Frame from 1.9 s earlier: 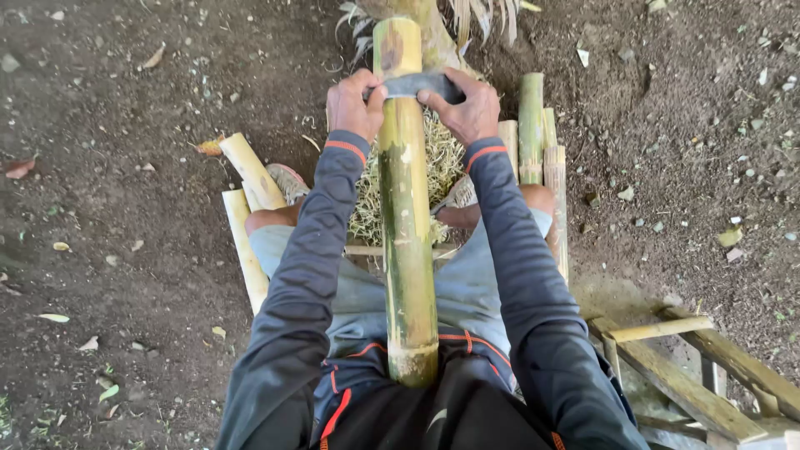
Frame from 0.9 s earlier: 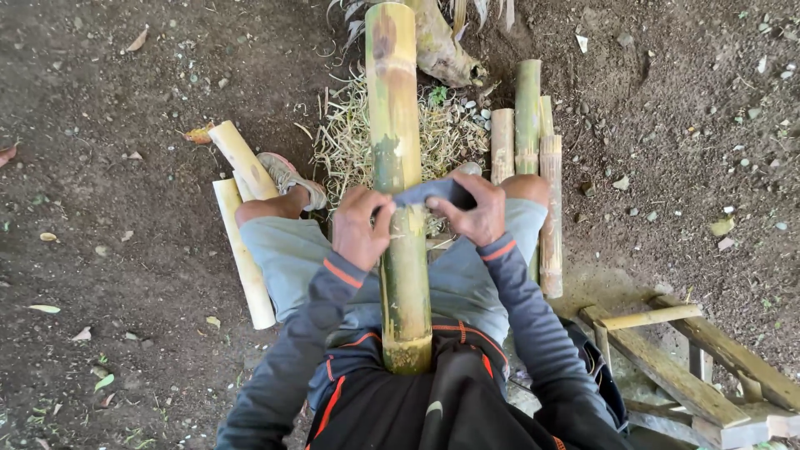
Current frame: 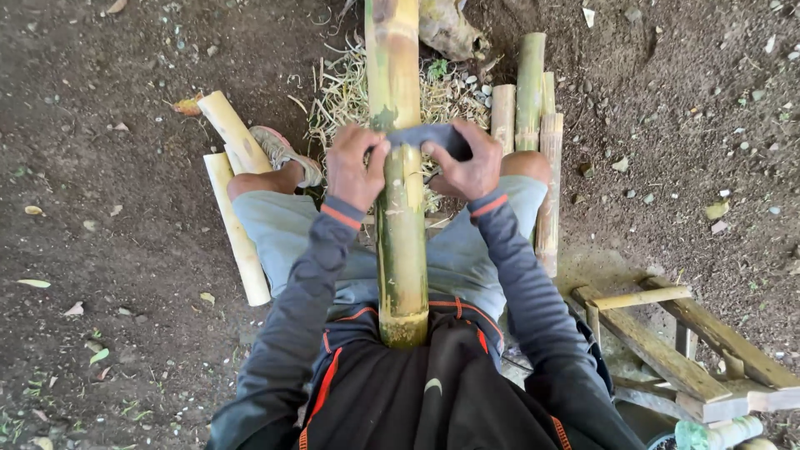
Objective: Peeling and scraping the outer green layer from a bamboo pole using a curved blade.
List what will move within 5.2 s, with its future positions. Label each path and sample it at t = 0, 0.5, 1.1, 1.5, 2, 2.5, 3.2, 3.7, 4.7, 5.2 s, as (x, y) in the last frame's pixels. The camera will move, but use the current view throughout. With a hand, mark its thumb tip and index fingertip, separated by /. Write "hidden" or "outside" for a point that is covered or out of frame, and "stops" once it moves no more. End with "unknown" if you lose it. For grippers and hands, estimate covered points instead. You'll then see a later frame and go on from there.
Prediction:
curved metal blade: (431, 134) (431, 136) (431, 106) (433, 186) (423, 41) (426, 196) (418, 55) (421, 199) (430, 173) (425, 97)
left hand: (384, 143)/(378, 145) (381, 144)/(379, 145) (384, 116)/(377, 118) (386, 198)/(382, 194) (378, 44)/(371, 40) (381, 213)/(376, 212) (373, 60)/(368, 55) (376, 213)/(371, 211) (383, 183)/(379, 181) (375, 103)/(371, 101)
right hand: (427, 146)/(453, 124) (426, 146)/(451, 122) (427, 118)/(455, 92) (431, 198)/(452, 169) (420, 51)/(453, 30) (424, 205)/(445, 176) (417, 63)/(446, 44) (421, 206)/(443, 178) (427, 180)/(447, 165) (422, 106)/(450, 84)

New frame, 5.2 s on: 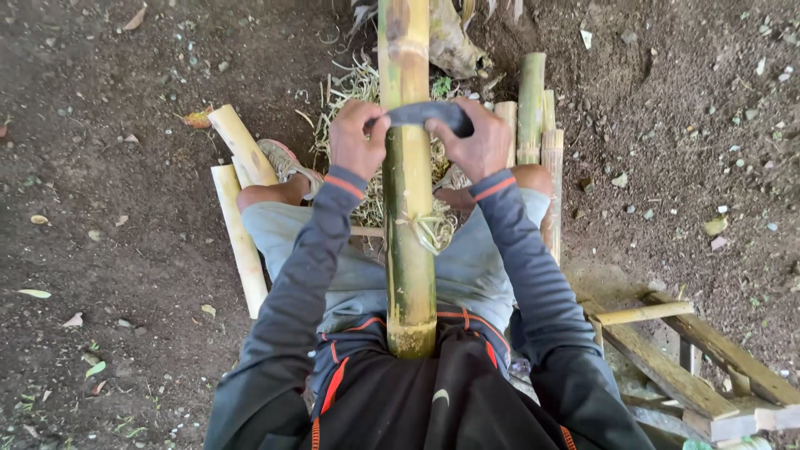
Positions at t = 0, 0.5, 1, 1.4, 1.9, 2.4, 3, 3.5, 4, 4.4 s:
curved metal blade: (432, 112) (431, 64) (431, 95) (430, 118) (426, 162) (427, 117) (421, 111) (421, 187) (421, 90) (418, 163)
left hand: (384, 118)/(381, 116) (388, 68)/(382, 65) (385, 107)/(379, 109) (385, 130)/(380, 131) (380, 177)/(374, 176) (383, 128)/(378, 130) (378, 129)/(375, 131) (377, 205)/(370, 210) (382, 106)/(375, 108) (376, 179)/(370, 185)
right hand: (430, 121)/(457, 102) (429, 76)/(455, 58) (427, 108)/(452, 87) (429, 127)/(455, 106) (423, 173)/(445, 150) (427, 127)/(451, 110) (418, 125)/(444, 106) (420, 198)/(439, 175) (421, 97)/(448, 78) (415, 170)/(440, 153)

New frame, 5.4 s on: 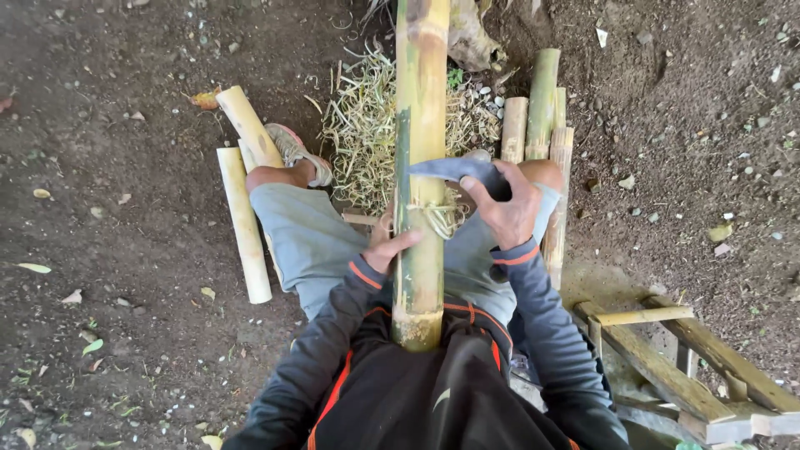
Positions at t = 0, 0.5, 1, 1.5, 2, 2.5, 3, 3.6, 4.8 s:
curved metal blade: (459, 169) (475, 163) (489, 153) (459, 124) (447, 81) (450, 104) (451, 214) (452, 90) (456, 93)
left hand: (417, 235)/(414, 193) (439, 227)/(402, 185) (448, 225)/(439, 174) (447, 256)/(459, 247) (400, 73)/(397, 67) (402, 104)/(393, 99) (401, 220)/(394, 223) (403, 91)/(394, 92) (408, 98)/(397, 101)
right hand: (468, 179)/(491, 164) (484, 178)/(502, 171) (499, 170)/(515, 167) (471, 137)/(491, 129) (447, 92)/(475, 79) (446, 113)/(473, 99) (451, 219)/(466, 201) (451, 100)/(478, 86) (456, 103)/(482, 89)

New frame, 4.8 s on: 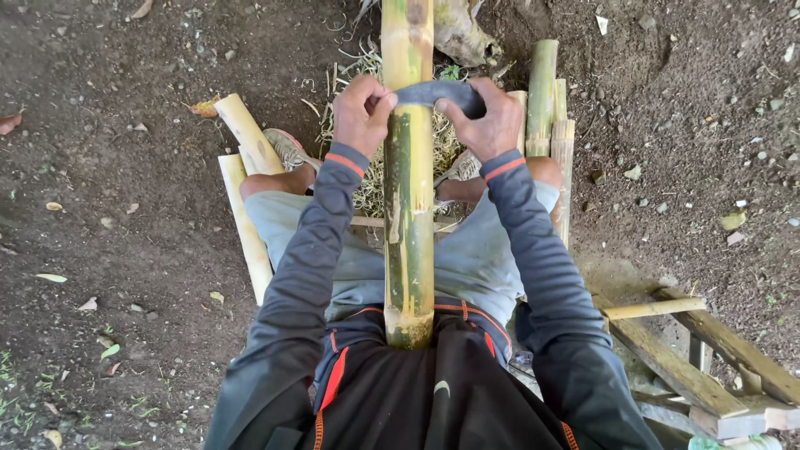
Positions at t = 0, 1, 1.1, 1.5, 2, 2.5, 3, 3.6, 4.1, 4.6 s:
curved metal blade: (439, 91) (437, 95) (438, 109) (440, 199) (437, 84) (436, 220) (437, 77) (437, 200) (435, 87) (436, 176)
left hand: (392, 98)/(381, 103) (390, 99)/(381, 102) (391, 115)/(382, 119) (390, 211)/(382, 218) (388, 92)/(382, 100) (386, 230)/(383, 235) (388, 88)/(385, 93) (386, 214)/(381, 220) (386, 97)/(382, 101) (387, 191)/(381, 195)
right hand: (439, 102)/(464, 86) (435, 104)/(464, 90) (435, 118)/(464, 103) (442, 206)/(465, 188) (436, 96)/(464, 85) (437, 226)/(455, 206) (438, 89)/(465, 78) (441, 212)/(463, 193) (436, 96)/(463, 85) (436, 189)/(461, 174)

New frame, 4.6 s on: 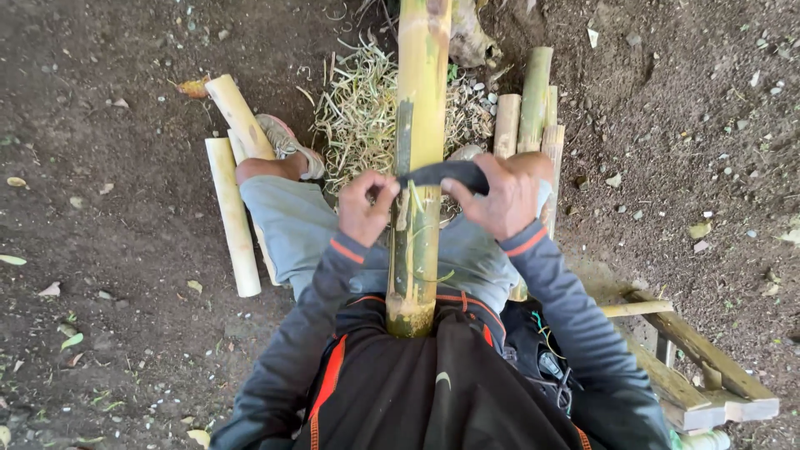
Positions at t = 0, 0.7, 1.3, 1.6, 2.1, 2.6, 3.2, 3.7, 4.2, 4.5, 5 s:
curved metal blade: (445, 172) (441, 76) (436, 196) (440, 88) (436, 131) (453, 227) (488, 186) (535, 150) (467, 101) (454, 92) (458, 116)
left hand: (395, 185)/(388, 189) (394, 90)/(387, 93) (385, 216)/(382, 218) (393, 101)/(388, 106) (390, 149)/(382, 154) (373, 224)/(384, 219) (436, 234)/(418, 207) (421, 228)/(398, 188) (401, 88)/(403, 77) (413, 88)/(413, 83) (411, 118)/(404, 119)
right hand: (446, 184)/(471, 171) (444, 90)/(474, 76) (439, 209)/(464, 193) (442, 99)/(468, 77) (439, 141)/(468, 127) (460, 240)/(465, 230) (504, 200)/(520, 196) (537, 163)/(566, 157) (479, 115)/(500, 121) (455, 102)/(481, 104) (456, 127)/(482, 118)

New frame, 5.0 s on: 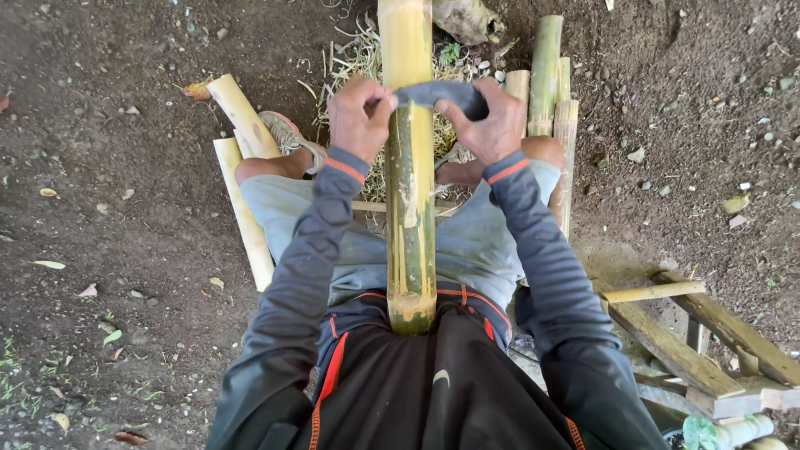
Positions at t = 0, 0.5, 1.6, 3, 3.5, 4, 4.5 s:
curved metal blade: (441, 94) (442, 152) (434, 167) (435, 175) (440, 183) stops
left hand: (393, 99)/(385, 100) (389, 159)/(390, 163) (381, 178)/(381, 179) (387, 185)/(381, 185) (390, 196)/(384, 199) (395, 194)/(389, 199) (394, 191)/(391, 192)
right hand: (440, 105)/(467, 93) (443, 170)/(463, 155) (433, 182)/(462, 172) (436, 185)/(463, 169) (440, 192)/(465, 175) stops

